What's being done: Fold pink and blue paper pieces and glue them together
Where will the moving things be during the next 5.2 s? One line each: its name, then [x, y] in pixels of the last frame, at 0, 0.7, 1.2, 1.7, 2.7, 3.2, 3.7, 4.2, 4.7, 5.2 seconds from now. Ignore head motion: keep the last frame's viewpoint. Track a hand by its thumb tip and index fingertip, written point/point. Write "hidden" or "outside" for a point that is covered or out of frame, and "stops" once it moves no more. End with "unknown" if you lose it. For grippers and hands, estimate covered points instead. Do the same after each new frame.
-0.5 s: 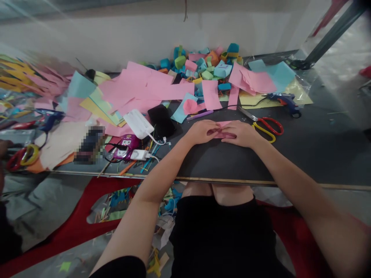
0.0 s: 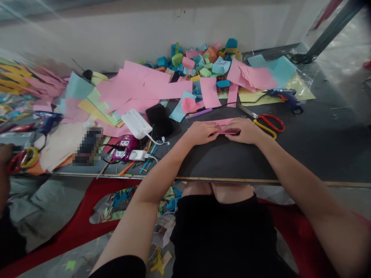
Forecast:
left hand: [216, 133]/[218, 133] [214, 126]/[215, 127] [213, 125]/[215, 126] [212, 125]/[213, 127] [224, 136]/[216, 123] [226, 140]/[216, 123] [224, 137]/[215, 123] [224, 138]/[216, 123] [226, 145]/[216, 123] [221, 140]/[209, 123]
right hand: [226, 135]/[221, 133] [226, 124]/[227, 126] [225, 123]/[225, 122] [224, 121]/[223, 123] [226, 120]/[222, 120] [226, 119]/[222, 121] [228, 120]/[222, 120] [229, 119]/[223, 119] [217, 135]/[213, 119] [221, 135]/[224, 117]

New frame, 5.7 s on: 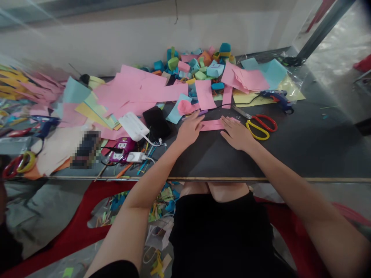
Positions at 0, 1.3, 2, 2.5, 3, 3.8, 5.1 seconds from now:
folded pink paper strip with pointed ends: [214, 125] [219, 135] [221, 119] [221, 118] [226, 114] [222, 111] [225, 121]
left hand: [200, 122]/[204, 116] [210, 131]/[201, 122] [221, 118]/[218, 119] [224, 119]/[221, 119] [226, 119]/[214, 131] [224, 120]/[215, 129] [225, 136]/[215, 136]
right hand: [221, 131]/[219, 119] [214, 137]/[223, 136] [219, 120]/[229, 131] [223, 117]/[230, 129] [224, 112]/[229, 124] [220, 116]/[227, 126] [237, 101]/[236, 112]

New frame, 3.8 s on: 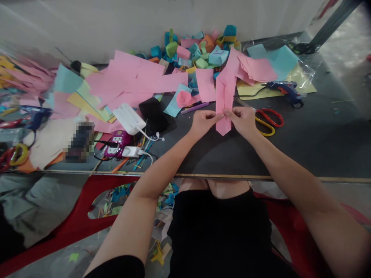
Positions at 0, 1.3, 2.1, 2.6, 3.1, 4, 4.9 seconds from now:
folded pink paper strip with pointed ends: [224, 103] [227, 115] [220, 114] [220, 114] [220, 114] [210, 114] [212, 114]
left hand: [226, 113]/[216, 123] [227, 131]/[216, 130] [222, 108]/[217, 115] [221, 108]/[217, 113] [221, 105]/[216, 113] [217, 105]/[210, 112] [199, 86]/[200, 103]
right hand: [222, 108]/[229, 120] [242, 92]/[240, 105] [217, 114]/[222, 122] [218, 112]/[222, 118] [213, 119]/[224, 128] [208, 131]/[218, 135] [209, 127]/[222, 131]

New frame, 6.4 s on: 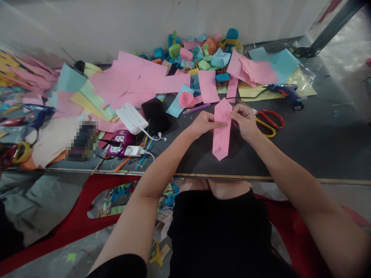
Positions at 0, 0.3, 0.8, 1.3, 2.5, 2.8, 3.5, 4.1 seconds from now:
folded pink paper strip with pointed ends: [222, 129] [222, 130] [222, 130] [222, 130] [230, 104] [230, 104] [228, 106] [235, 108]
right hand: [226, 110]/[234, 117] [227, 111]/[238, 116] [227, 111]/[230, 117] [224, 112]/[228, 115] [224, 109]/[231, 118] [223, 110]/[232, 118] [222, 111]/[228, 119] [216, 121]/[222, 119]

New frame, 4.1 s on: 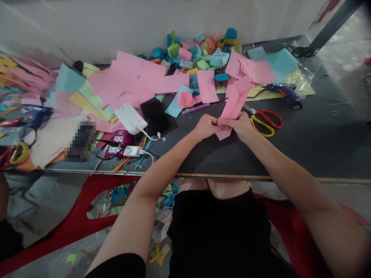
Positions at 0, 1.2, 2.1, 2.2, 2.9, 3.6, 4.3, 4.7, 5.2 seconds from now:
folded pink paper strip with pointed ends: [234, 108] [233, 122] [225, 102] [226, 101] [227, 102] [228, 103] [230, 102] [231, 105] [233, 107]
left hand: [232, 128]/[223, 131] [226, 137]/[217, 138] [225, 118]/[219, 121] [225, 117]/[219, 120] [225, 125]/[222, 126] [226, 126]/[221, 129] [227, 126]/[222, 128] [227, 129]/[223, 130] [227, 130]/[223, 132]
right hand: [215, 121]/[221, 119] [235, 101]/[240, 104] [220, 115]/[226, 117] [218, 116]/[226, 120] [233, 103]/[237, 107] [230, 105]/[236, 110] [229, 108]/[237, 113] [237, 104]/[245, 110] [252, 89]/[252, 103]

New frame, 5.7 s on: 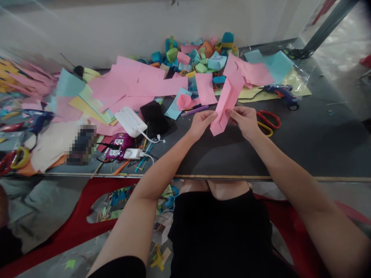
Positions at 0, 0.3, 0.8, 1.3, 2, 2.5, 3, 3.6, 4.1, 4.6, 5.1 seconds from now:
folded pink paper strip with pointed ends: [227, 103] [226, 106] [225, 108] [220, 118] [217, 122] stops
left hand: [221, 110]/[217, 121] [222, 110]/[218, 115] [221, 112]/[219, 118] [220, 110]/[215, 118] [212, 103]/[210, 108] [208, 100]/[207, 104] [202, 102]/[206, 103] [206, 103]/[208, 108] [209, 100]/[208, 113] [206, 99]/[206, 113] [206, 101]/[206, 107]
right hand: [225, 109]/[227, 115] [221, 112]/[226, 118] [220, 115]/[224, 119] [215, 123]/[219, 123] [213, 126]/[217, 127] stops

